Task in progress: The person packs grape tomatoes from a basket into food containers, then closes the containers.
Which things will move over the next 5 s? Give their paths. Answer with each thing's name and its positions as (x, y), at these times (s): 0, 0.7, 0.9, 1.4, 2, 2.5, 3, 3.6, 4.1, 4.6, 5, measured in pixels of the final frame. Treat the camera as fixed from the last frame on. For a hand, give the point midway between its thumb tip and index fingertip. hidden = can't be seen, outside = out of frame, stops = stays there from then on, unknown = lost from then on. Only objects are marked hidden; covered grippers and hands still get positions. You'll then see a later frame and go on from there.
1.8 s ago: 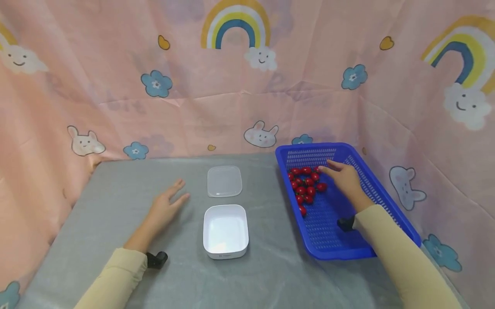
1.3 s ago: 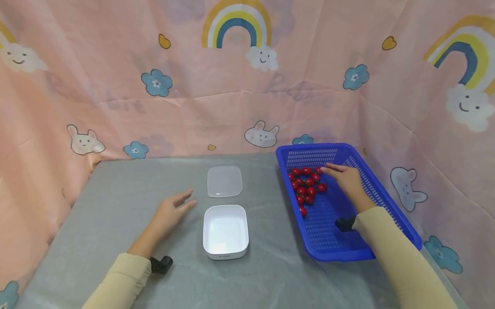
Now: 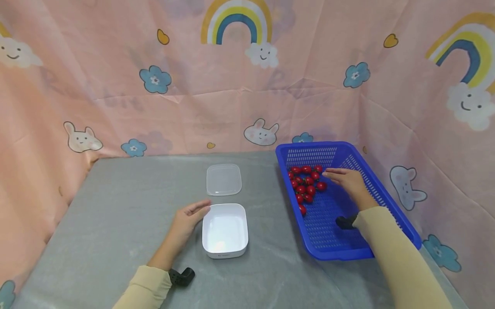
red grape tomato: (321, 186) (321, 186) (321, 186) (321, 186) (321, 186) (321, 187) (321, 187) (324, 182) (322, 168) (311, 165) (303, 165)
right hand: (331, 171) (330, 172) (330, 173) (330, 177) (327, 179) (326, 182) (326, 184) (328, 178) (327, 165) (315, 162) (307, 163)

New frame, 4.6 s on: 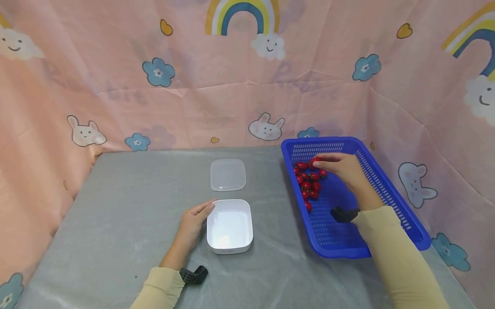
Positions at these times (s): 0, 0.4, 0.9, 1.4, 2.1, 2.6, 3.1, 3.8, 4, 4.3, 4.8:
red grape tomato: (317, 161) (310, 162) (296, 165) (284, 170) (263, 184) (256, 190) (239, 203) (227, 215) (224, 216) (221, 219) (221, 221)
right hand: (322, 159) (313, 159) (301, 161) (290, 166) (269, 179) (261, 187) (245, 199) (231, 210) (228, 212) (225, 217) (225, 219)

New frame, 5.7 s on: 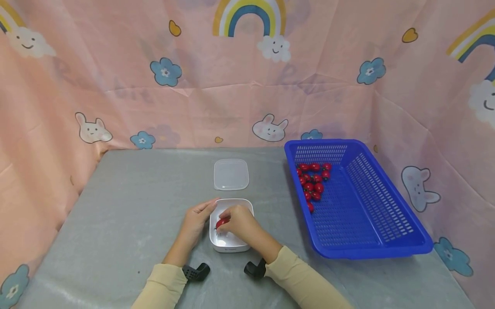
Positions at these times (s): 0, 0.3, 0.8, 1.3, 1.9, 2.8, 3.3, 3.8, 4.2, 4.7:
right hand: (226, 224) (226, 225) (225, 224) (225, 218) (233, 204) (276, 173) (295, 161) (312, 150) (330, 148) (338, 151)

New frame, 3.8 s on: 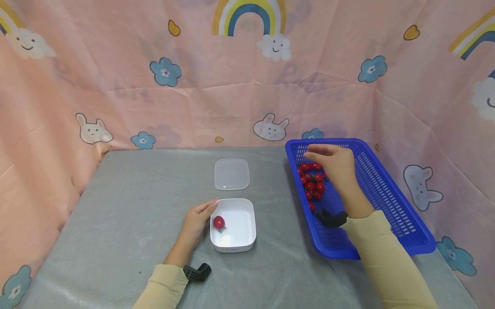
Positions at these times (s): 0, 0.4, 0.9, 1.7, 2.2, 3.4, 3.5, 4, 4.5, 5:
red grape tomato: (327, 174) (327, 174) (327, 174) (327, 174) (327, 174) (327, 173) (327, 169) (321, 157) (313, 150) (297, 151)
right hand: (313, 149) (331, 147) (339, 151) (341, 161) (338, 167) (334, 169) (334, 166) (328, 154) (321, 147) (304, 148)

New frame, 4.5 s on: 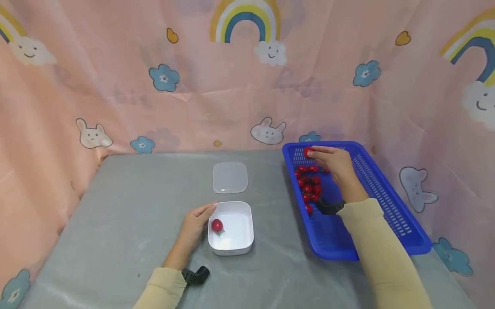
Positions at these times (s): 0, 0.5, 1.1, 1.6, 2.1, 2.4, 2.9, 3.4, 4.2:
red grape tomato: (308, 152) (291, 153) (250, 190) (234, 209) (227, 211) (227, 215) stops
right hand: (317, 149) (299, 151) (259, 188) (240, 206) (233, 211) (233, 215) stops

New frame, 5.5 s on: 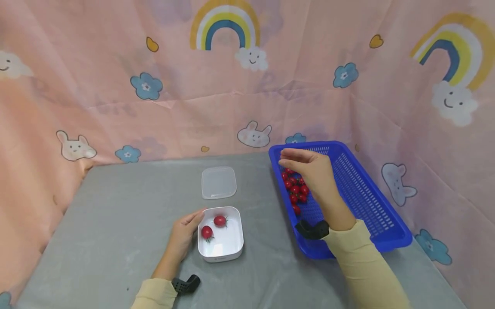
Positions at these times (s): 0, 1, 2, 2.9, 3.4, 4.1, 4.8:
red grape tomato: (302, 181) (302, 181) (302, 181) (302, 181) (301, 175) (299, 155) (273, 161)
right hand: (287, 157) (307, 158) (311, 172) (306, 177) (308, 172) (304, 152) (279, 159)

